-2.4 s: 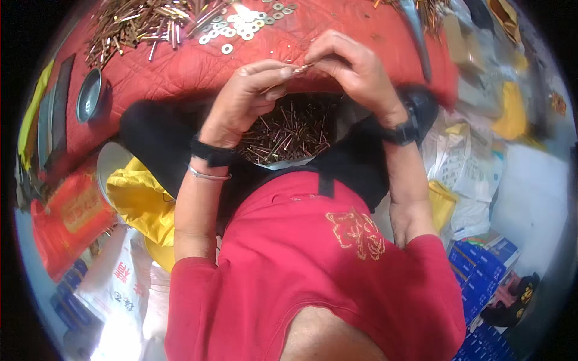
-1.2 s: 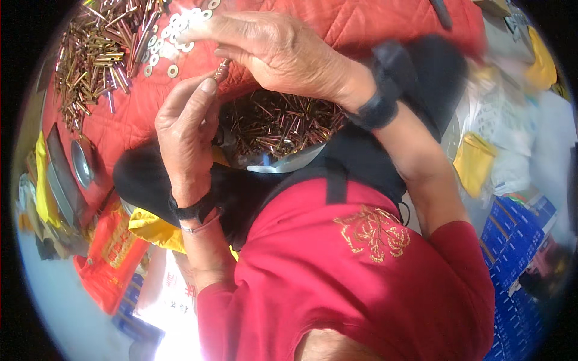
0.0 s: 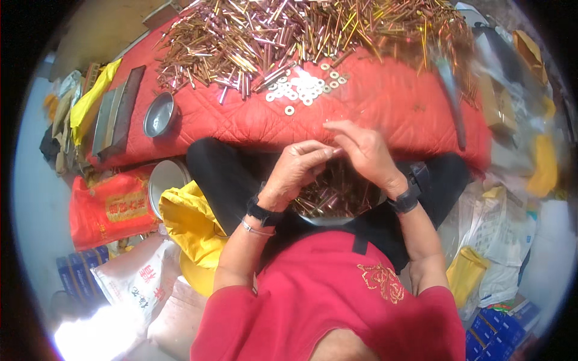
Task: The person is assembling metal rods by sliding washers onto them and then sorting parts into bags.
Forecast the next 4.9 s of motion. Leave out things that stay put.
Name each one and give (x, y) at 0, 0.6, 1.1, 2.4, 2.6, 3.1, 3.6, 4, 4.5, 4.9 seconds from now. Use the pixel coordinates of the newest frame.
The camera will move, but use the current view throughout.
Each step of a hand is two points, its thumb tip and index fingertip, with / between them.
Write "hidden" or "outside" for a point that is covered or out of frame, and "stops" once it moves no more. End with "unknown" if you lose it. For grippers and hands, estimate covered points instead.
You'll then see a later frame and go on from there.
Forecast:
brass sleeve anchor bolt: (332, 153) (318, 171) hidden hidden hidden hidden hidden hidden hidden hidden
small bunch of brass sleeves: hidden hidden hidden (294, 93) (297, 97) (299, 95) (299, 99) (308, 105) (320, 119) (298, 92)
long brass bolt: hidden hidden hidden (365, 87) (357, 79) (354, 77) (349, 79) (337, 99) (331, 129) (312, 99)
flat metal washer: hidden hidden hidden (343, 81) (343, 81) (343, 81) (344, 83) (331, 99) (338, 130) hidden
left hand: (330, 151)/(335, 151) (287, 112)/(284, 109) (263, 74)/(260, 74) (292, 88)/(296, 85) (294, 86)/(307, 88) (298, 92)/(300, 97) (298, 94)/(305, 98) (308, 101)/(314, 107) (320, 116)/(324, 124) (295, 87)/(307, 88)
right hand: (337, 140)/(331, 120) (374, 120)/(371, 110) (420, 74)/(427, 68) (372, 96)/(372, 94) (362, 80)/(361, 78) (359, 77)/(357, 77) (357, 78)/(352, 76) (342, 104)/(334, 97) (335, 135)/(333, 128) (321, 106)/(322, 104)

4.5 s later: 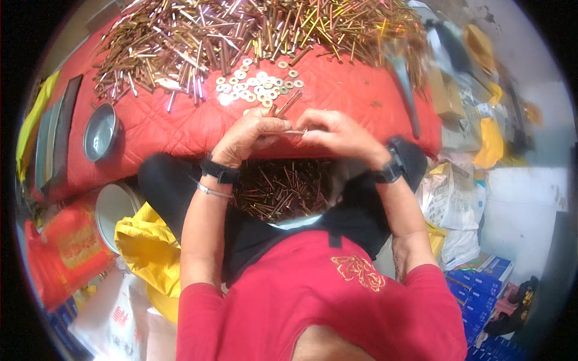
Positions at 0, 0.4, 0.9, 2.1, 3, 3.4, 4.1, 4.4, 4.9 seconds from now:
small bunch of brass sleeves: (282, 122) (256, 94) (251, 100) (272, 113) (272, 112) (272, 112) (276, 114) (280, 117) (257, 96)
long brass bolt: (296, 132) (272, 100) (255, 104) (287, 113) (284, 115) (281, 118) (283, 121) (288, 121) hidden
left hand: (284, 119)/(286, 126) (253, 88)/(265, 88) (254, 94)/(268, 94) (282, 111)/(286, 115) (281, 109)/(287, 116) (282, 110)/(289, 117) (283, 113)/(288, 121) (288, 119)/(289, 125) (257, 99)/(272, 110)
right hand: (303, 138)/(299, 131) (285, 108)/(283, 105) (365, 75)/(360, 69) (303, 97)/(306, 106) (298, 95)/(294, 76) (297, 96)/(296, 77) (300, 100)/(294, 83) (299, 105)/(288, 98) (334, 54)/(342, 49)

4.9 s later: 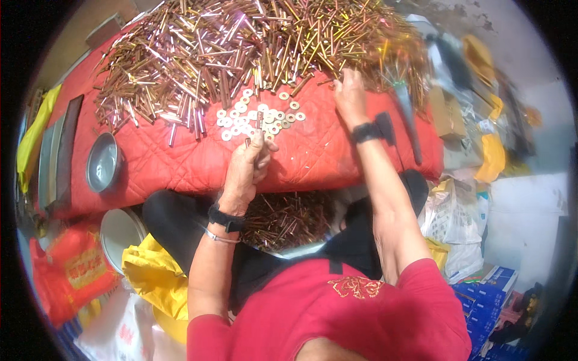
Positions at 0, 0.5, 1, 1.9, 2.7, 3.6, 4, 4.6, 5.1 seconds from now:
small bunch of brass sleeves: (258, 132) (248, 139) (247, 136) (243, 135) (252, 136) (249, 132) (285, 142) (283, 156) (287, 158)
long brass bolt: (327, 81) (327, 108) (308, 117) (290, 141) (275, 145) (264, 138) (289, 147) (295, 156) (298, 162)
flat metal washer: (300, 116) (300, 116) (300, 116) (285, 136) (281, 141) (281, 146) hidden hidden hidden
left hand: (259, 135)/(275, 145) (251, 132)/(259, 131) (252, 132)/(257, 129) (246, 130)/(252, 131) (251, 134)/(252, 137) (251, 127)/(254, 128) (290, 145)/(291, 139) (291, 148)/(299, 162) (295, 153)/(297, 168)
right hand: (336, 80)/(343, 74) (336, 104)/(333, 101) (316, 115)/(314, 112) (297, 138)/(292, 131) (285, 145)/(281, 139) (372, 130)/(377, 127) (358, 126)/(360, 122) (313, 141)/(311, 138) (314, 141)/(312, 140)

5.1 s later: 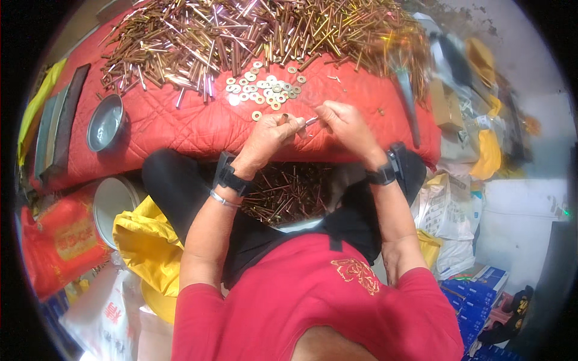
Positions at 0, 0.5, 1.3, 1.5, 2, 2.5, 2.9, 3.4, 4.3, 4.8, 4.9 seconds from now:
small bunch of brass sleeves: (294, 125) (291, 122) (290, 126) (293, 126) (291, 124) (275, 110) (265, 106) (251, 102) (257, 98) (278, 114) (288, 134)
long brass bolt: hidden hidden hidden hidden hidden (335, 62) (345, 70) (312, 110) (303, 108) (296, 109) (299, 133)
flat metal washer: hidden hidden hidden hidden hidden hidden hidden (297, 111) (300, 113) (294, 110) (302, 133)
left hand: (301, 119)/(302, 135) (300, 119)/(301, 134) (301, 122)/(301, 136) (301, 123)/(302, 138) (296, 119)/(297, 134) (282, 117)/(284, 112) (288, 126)/(296, 108) (257, 93)/(260, 102) (251, 94)/(254, 87) (282, 115)/(287, 115) (291, 133)/(294, 131)
right hand: (320, 110)/(318, 111) (318, 101)/(314, 85) (312, 112)/(310, 94) (313, 111)/(310, 94) (312, 110)/(307, 98) (342, 72)/(341, 67) (346, 73)/(348, 67) (317, 112)/(316, 109) (307, 108)/(301, 103) (306, 115)/(298, 109) (311, 133)/(303, 129)

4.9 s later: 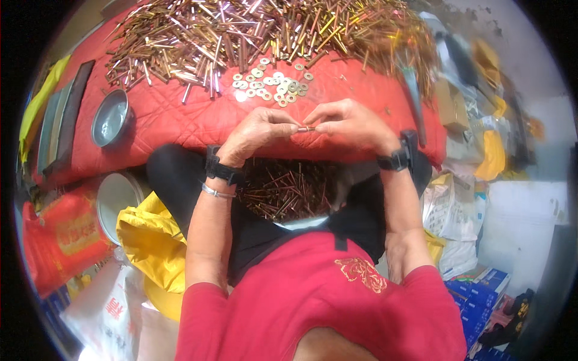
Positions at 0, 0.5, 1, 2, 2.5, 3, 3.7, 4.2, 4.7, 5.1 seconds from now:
small bunch of brass sleeves: (294, 130) (285, 115) (276, 99) (293, 125) (292, 127) (299, 124) stops
long brass bolt: (305, 129) (291, 119) (278, 95) (298, 120) (297, 124) (304, 121) (305, 117) (307, 118) stops
small brass cone nut: hidden hidden hidden (314, 105) (312, 114) (313, 116) (313, 113) (315, 114) (315, 117) (314, 119)
left hand: (297, 130)/(300, 127) (281, 106)/(287, 107) (273, 96)/(281, 95) (299, 114)/(304, 120) (299, 118)/(303, 125) (301, 118)/(304, 122) (304, 118)/(303, 122) (305, 119)/(304, 124) stops
right hand: (318, 129)/(309, 125) (308, 94)/(305, 89) (376, 100)/(380, 99) (318, 106)/(314, 99) (318, 109)/(317, 108) (318, 109)/(316, 109) (314, 106)/(315, 111) (315, 104)/(318, 105) (316, 109)/(319, 114) (317, 108)/(309, 90)

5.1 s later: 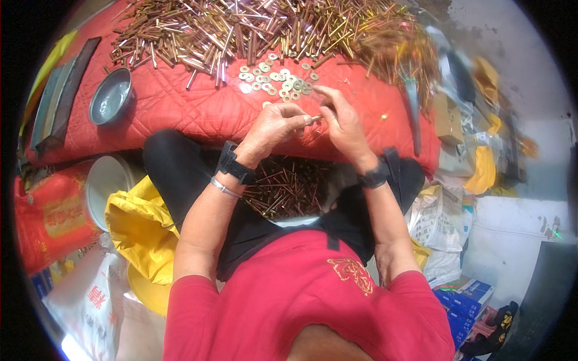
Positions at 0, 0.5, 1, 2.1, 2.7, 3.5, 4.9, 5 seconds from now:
small bunch of brass sleeves: (307, 121) (296, 113) (299, 118) (302, 141) hidden hidden hidden hidden
long brass bolt: (312, 120) (302, 109) (306, 115) (311, 139) hidden hidden hidden (302, 169)
left hand: (310, 118)/(308, 125) (298, 109)/(298, 115) (301, 116)/(299, 122) (307, 133)/(307, 142) (322, 141)/(318, 143) (297, 162)/(294, 165) (291, 173)/(293, 177) (295, 172)/(298, 178)
right hand: (323, 108)/(317, 90) (330, 111)/(328, 104) (322, 113)/(324, 109) (330, 134)/(329, 132) (332, 132)/(329, 117) (302, 147)/(289, 133) (302, 157)/(289, 145) (304, 152)/(291, 145)

